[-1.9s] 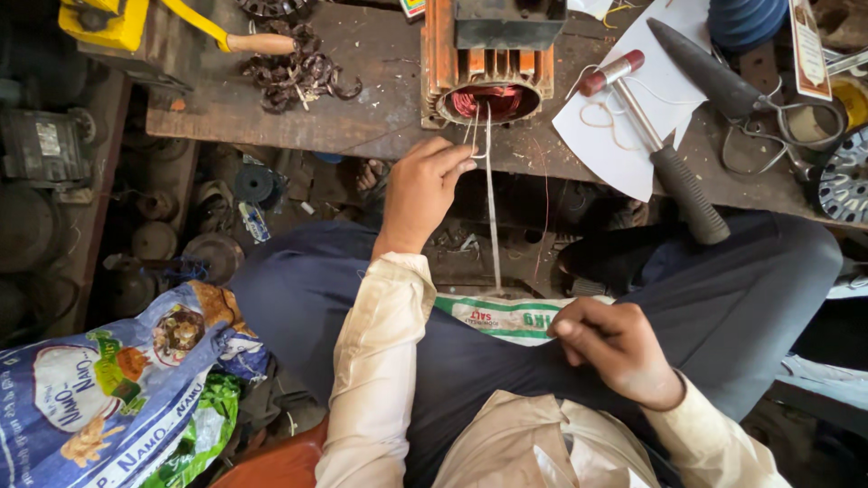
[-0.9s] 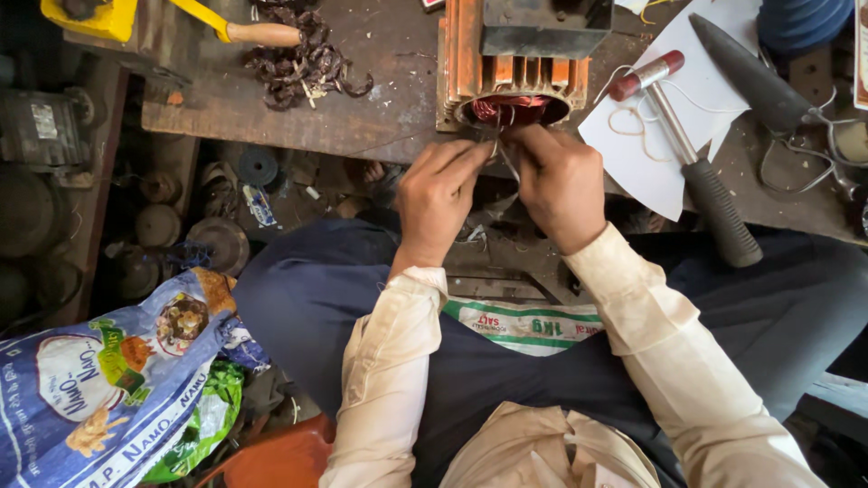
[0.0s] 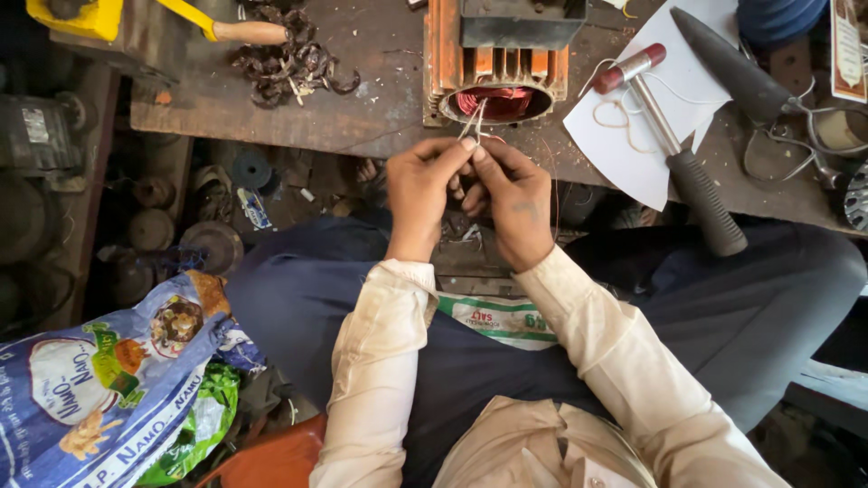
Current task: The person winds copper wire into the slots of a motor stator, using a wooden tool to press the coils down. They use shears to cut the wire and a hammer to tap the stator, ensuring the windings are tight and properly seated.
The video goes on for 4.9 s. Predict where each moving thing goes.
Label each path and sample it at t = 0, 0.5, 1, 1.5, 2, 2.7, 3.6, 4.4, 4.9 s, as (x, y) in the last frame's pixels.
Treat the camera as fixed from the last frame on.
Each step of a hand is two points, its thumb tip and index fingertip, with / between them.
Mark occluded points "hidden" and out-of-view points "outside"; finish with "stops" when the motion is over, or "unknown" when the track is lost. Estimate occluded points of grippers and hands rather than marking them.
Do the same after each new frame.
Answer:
white binding string: (476, 130) (477, 130) (494, 146) (524, 182) (498, 139) (494, 140) (473, 140) (479, 128) (484, 127)
left hand: (465, 145)/(467, 149) (470, 147)/(471, 149) (473, 152)/(472, 150) (472, 147)/(477, 137) (476, 139)/(477, 132) (485, 135)/(488, 123) (471, 147)/(470, 148) (469, 145)/(475, 124) (481, 138)/(479, 122)
right hand: (481, 156)/(470, 147) (481, 158)/(483, 141) (501, 169)/(505, 160) (642, 450)/(622, 430) (495, 170)/(508, 140) (513, 147)/(506, 131) (498, 144)/(486, 122) (502, 132)/(498, 113) (506, 142)/(494, 123)

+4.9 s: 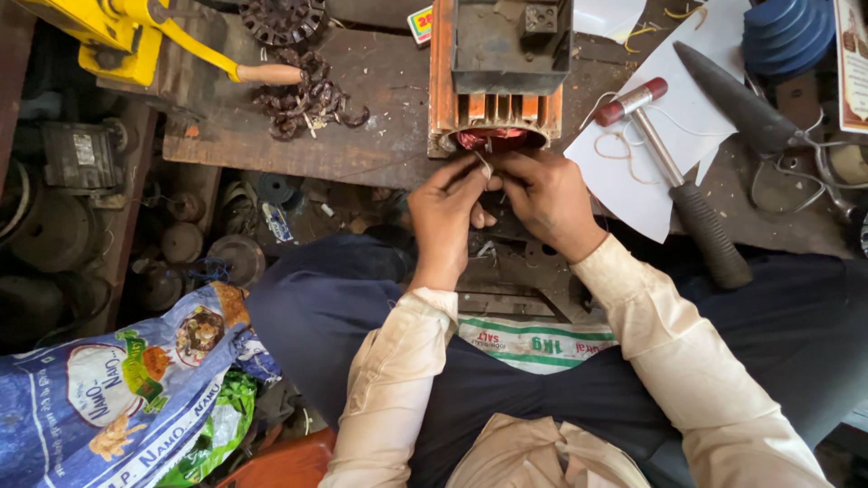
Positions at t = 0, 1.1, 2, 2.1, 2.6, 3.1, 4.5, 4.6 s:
left hand: (483, 172)/(481, 156) (475, 179)/(480, 156) (480, 178)/(488, 169) (482, 179)/(489, 173) (460, 173)/(462, 174) (459, 172)/(459, 170) (431, 171)/(429, 164) (438, 178)/(436, 171)
right hand: (506, 178)/(494, 160) (500, 178)/(497, 163) (503, 175)/(500, 166) (503, 175)/(500, 165) (503, 183)/(504, 168) (530, 217)/(525, 210) (489, 168)/(491, 152) (493, 168)/(489, 153)

